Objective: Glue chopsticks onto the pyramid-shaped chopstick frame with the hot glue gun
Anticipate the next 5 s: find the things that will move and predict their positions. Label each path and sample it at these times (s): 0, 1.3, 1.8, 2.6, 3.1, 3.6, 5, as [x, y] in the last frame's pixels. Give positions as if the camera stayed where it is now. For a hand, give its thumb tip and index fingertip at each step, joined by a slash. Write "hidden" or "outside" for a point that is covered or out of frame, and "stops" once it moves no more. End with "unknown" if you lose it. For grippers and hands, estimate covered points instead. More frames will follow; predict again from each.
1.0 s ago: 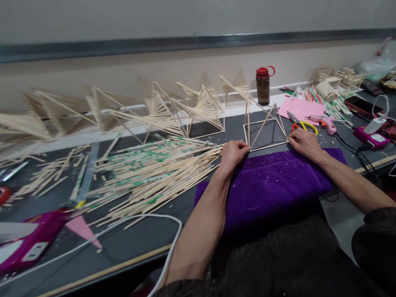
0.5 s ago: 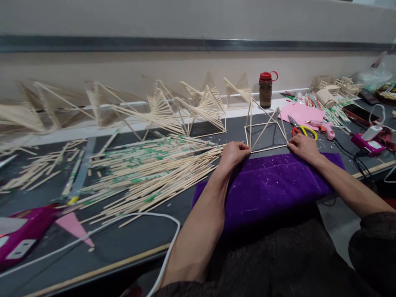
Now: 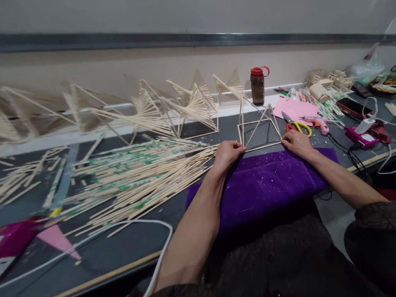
right hand: [283, 140]/[283, 141] [283, 139]/[283, 142] [286, 139]/[285, 140] [284, 140]/[282, 141] [286, 138]/[282, 137] [287, 139]/[281, 133] [278, 127]/[271, 123]

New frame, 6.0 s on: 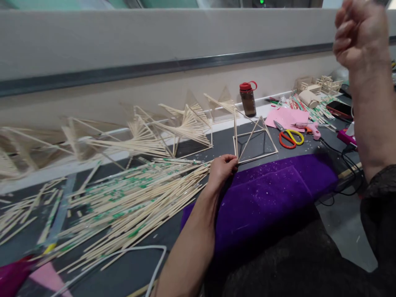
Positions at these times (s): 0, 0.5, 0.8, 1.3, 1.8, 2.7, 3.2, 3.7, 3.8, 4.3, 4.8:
left hand: [239, 161]/[238, 160] [239, 160]/[241, 158] [239, 159]/[242, 158] [240, 159]/[243, 158] [240, 159]/[243, 159] [228, 154]/[234, 151] [241, 161]/[242, 159] stops
right hand: [353, 8]/[343, 18] [266, 110]/[264, 108] [260, 117]/[258, 116] [262, 117]/[261, 116] [275, 140]/[274, 140] [273, 137]/[272, 138] [271, 143]/[272, 145] [250, 155]/[250, 154] [250, 155]/[248, 155] [256, 160]/[257, 162] [306, 139]/[311, 154]

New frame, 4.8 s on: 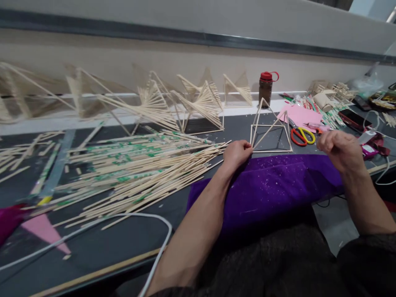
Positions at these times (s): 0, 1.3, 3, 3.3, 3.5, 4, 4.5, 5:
purple cloth: [269, 185] [269, 185] [271, 234] [260, 250] [264, 219] [266, 200] [266, 199] [260, 202]
right hand: [332, 135]/[330, 152] [291, 148]/[291, 147] [326, 221]/[315, 218] [314, 211]/[318, 215] [307, 178]/[309, 177] [299, 166]/[301, 165] [252, 187]/[247, 181] [246, 159]/[249, 165]

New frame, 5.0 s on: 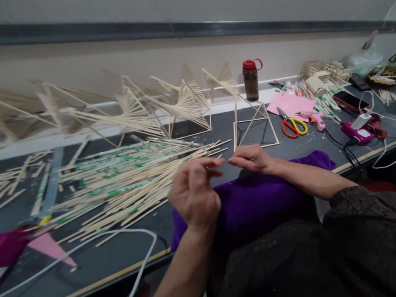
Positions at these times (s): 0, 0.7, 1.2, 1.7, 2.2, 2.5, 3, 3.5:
left hand: [200, 160]/[213, 161] [233, 137]/[228, 134] [238, 143]/[233, 135] [235, 145]/[233, 139] [239, 147]/[239, 143] stops
right hand: [230, 160]/[237, 165] [278, 96]/[275, 110] [279, 100]/[275, 111] [272, 116]/[271, 120] [271, 123]/[271, 117] [273, 128]/[275, 129] [273, 130]/[272, 130] [274, 116]/[270, 117]

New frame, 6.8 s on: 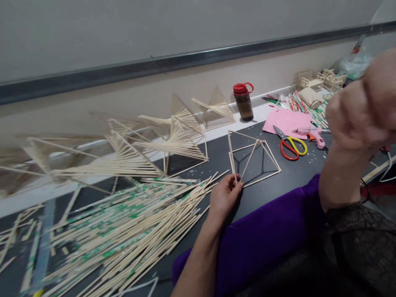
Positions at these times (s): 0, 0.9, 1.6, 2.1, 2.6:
pyramid-shaped chopstick frame: [252, 158] [226, 165] [226, 165] [226, 165] [245, 157]
right hand: outside/[383, 74] [213, 203]/[213, 207] [262, 96]/[266, 101] [213, 197]/[216, 199] [262, 180]/[260, 176]

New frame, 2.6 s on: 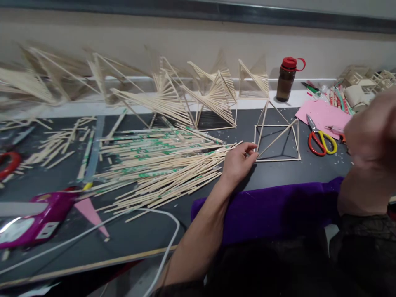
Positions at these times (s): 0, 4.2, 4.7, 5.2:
left hand: [257, 154]/[257, 149] [259, 158]/[257, 160] stops
right hand: [366, 144]/[378, 137] [343, 47]/[337, 59] [316, 139]/[319, 135] [318, 140]/[319, 140]

